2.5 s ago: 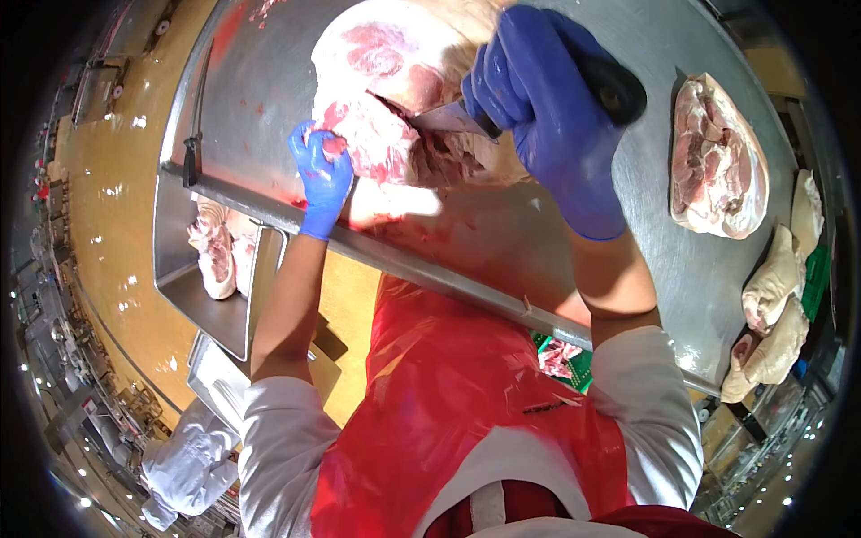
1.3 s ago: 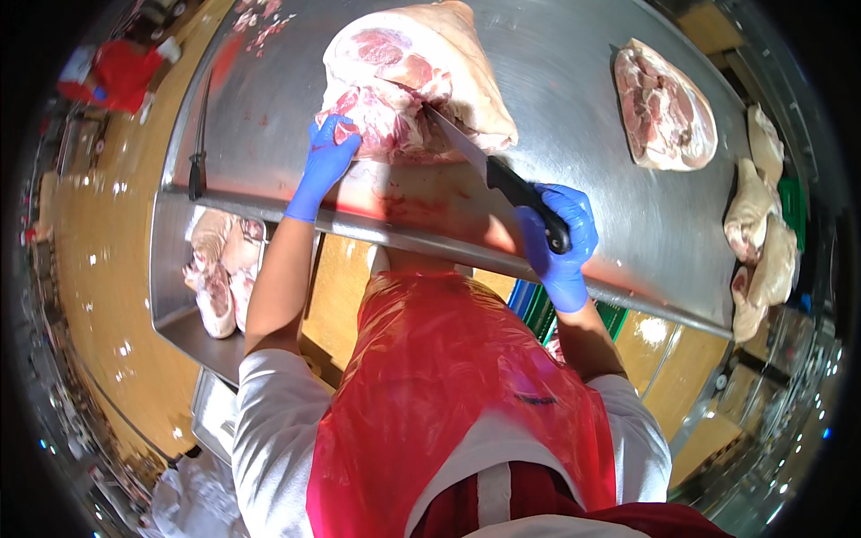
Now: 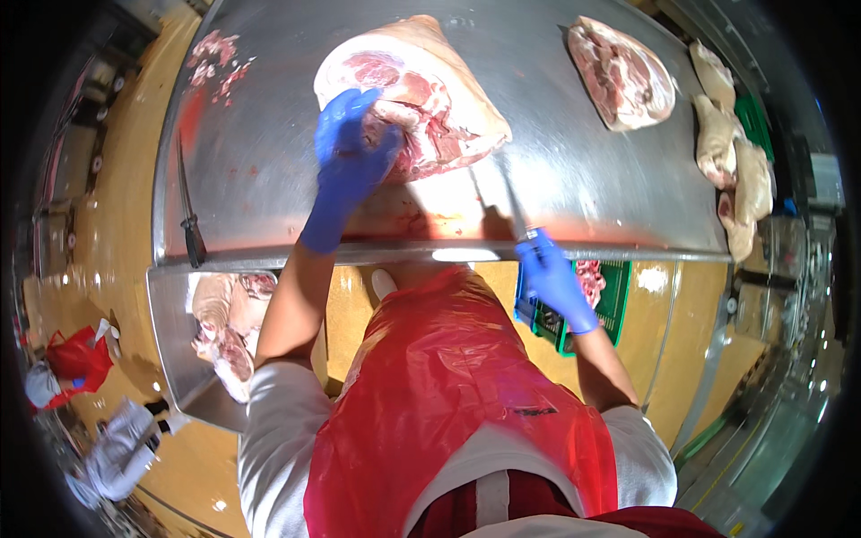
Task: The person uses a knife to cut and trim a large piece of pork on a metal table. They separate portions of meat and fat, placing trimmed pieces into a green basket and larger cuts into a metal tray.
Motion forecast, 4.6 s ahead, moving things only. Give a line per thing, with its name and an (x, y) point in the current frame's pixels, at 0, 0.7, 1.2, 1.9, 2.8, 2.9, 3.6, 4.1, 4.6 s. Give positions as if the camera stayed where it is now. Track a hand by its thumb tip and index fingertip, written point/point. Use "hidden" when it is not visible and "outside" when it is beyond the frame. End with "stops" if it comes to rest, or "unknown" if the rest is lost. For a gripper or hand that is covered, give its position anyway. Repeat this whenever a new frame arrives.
black-handled butcher knife: (518, 219) (422, 101) (415, 102) (389, 108) (469, 110) (468, 115) (487, 100) (447, 55) (498, 80)
large skin-on pork leg: (410, 97) (389, 108) (392, 109) (402, 106) (397, 87) (396, 86) (399, 78) (392, 101) (397, 106)
left hand: (380, 126)/(359, 89) (362, 66)/(368, 46) (370, 52)/(371, 39) (370, 37)/(371, 34) (360, 99)/(368, 42) (356, 98)/(367, 42) (377, 104)/(376, 72) (387, 154)/(388, 128) (379, 164)/(383, 138)
right hand: (520, 247)/(521, 243) (486, 110)/(428, 94) (486, 106)/(416, 95) (421, 115)/(369, 99) (521, 119)/(471, 98) (526, 127)/(476, 107) (553, 113)/(512, 71) outside/(454, 29) (591, 45)/(574, 77)

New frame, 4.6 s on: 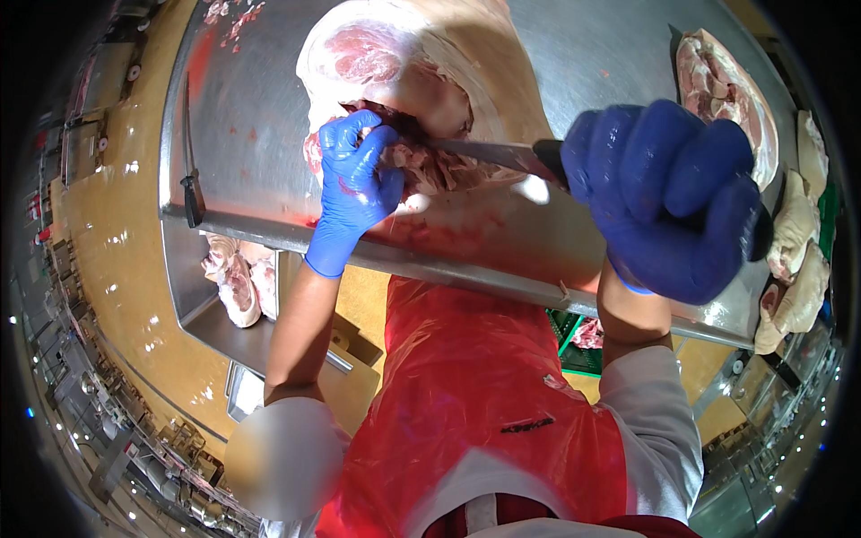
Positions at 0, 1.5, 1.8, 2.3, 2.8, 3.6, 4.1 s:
black-handled butcher knife: (538, 159) (560, 223) (472, 196) (359, 148) (426, 217) (503, 240) (538, 269)
large skin-on pork leg: (420, 91) (424, 84) (407, 82) (393, 79) (409, 95) (418, 102) (421, 90)
left hand: (384, 164)/(391, 135) (382, 171)/(390, 141) (380, 167)/(391, 134) (391, 170)/(398, 144) (387, 173)/(390, 146) (369, 166)/(377, 146) (366, 167)/(370, 144)
right hand: (750, 187)/(682, 209) (624, 286)/(617, 288) (582, 174)/(559, 211) (367, 92)/(384, 135) (516, 230)/(536, 271) (514, 344)/(522, 331) (570, 390)/(579, 344)

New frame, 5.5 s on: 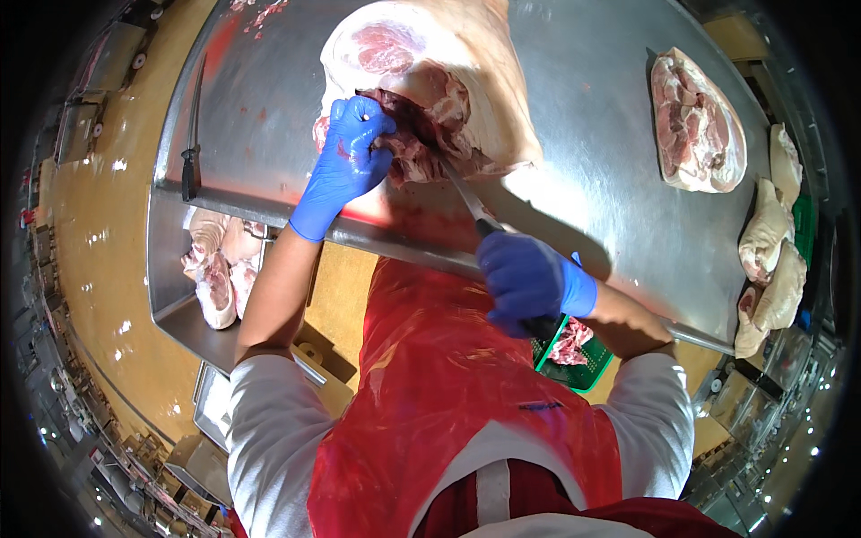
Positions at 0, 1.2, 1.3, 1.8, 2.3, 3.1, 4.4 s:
black-handled butcher knife: (483, 222) (683, 205) (696, 221) (607, 180) (563, 151) (544, 175) (461, 128)
large skin-on pork leg: (424, 87) (470, 72) (490, 57) (510, 44) (472, 51) (478, 60) (497, 52)
left hand: (377, 146)/(392, 126) (462, 95)/(483, 82) (497, 72)/(510, 63) (480, 66)/(500, 45) outside (396, 28)/(392, 20) (428, 31)/(416, 25)
right hand: (491, 311)/(511, 311) (768, 189)/(752, 192) (777, 253)/(756, 247) (577, 198)/(588, 174) (569, 175)/(571, 143) (539, 177)/(546, 138) (444, 135)/(469, 107)

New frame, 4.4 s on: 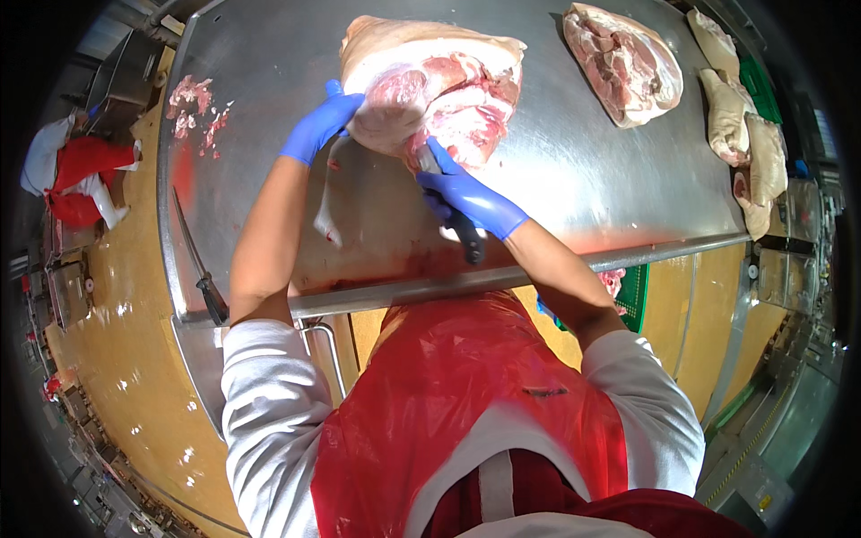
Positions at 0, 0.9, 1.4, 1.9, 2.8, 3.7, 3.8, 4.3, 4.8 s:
black-handled butcher knife: (433, 172) (522, 169) (476, 142) (462, 148) (547, 150) (442, 170) (451, 181) (610, 166) (565, 107)
large skin-on pork leg: (430, 89) (449, 92) (439, 94) (435, 93) (444, 96) (440, 98) (434, 96) (451, 90) (451, 90)
small pork fat trimming: hidden hidden hidden hidden hidden (416, 128) (409, 126) (464, 103) (490, 108)
left hand: (366, 97)/(351, 94) (420, 129)/(413, 106) (404, 122)/(401, 109) (402, 127)/(396, 117) (416, 138)/(412, 129) (405, 134)/(397, 135) (394, 135)/(387, 136) (479, 108)/(468, 79) (488, 124)/(481, 103)
right hand: (424, 185)/(431, 151) (528, 191)/(525, 144) (498, 174)/(473, 131) (471, 164)/(444, 128) (565, 179)/(550, 139) (433, 175)/(417, 133) (446, 184)/(422, 141) (607, 183)/(606, 157) (555, 109)/(553, 106)

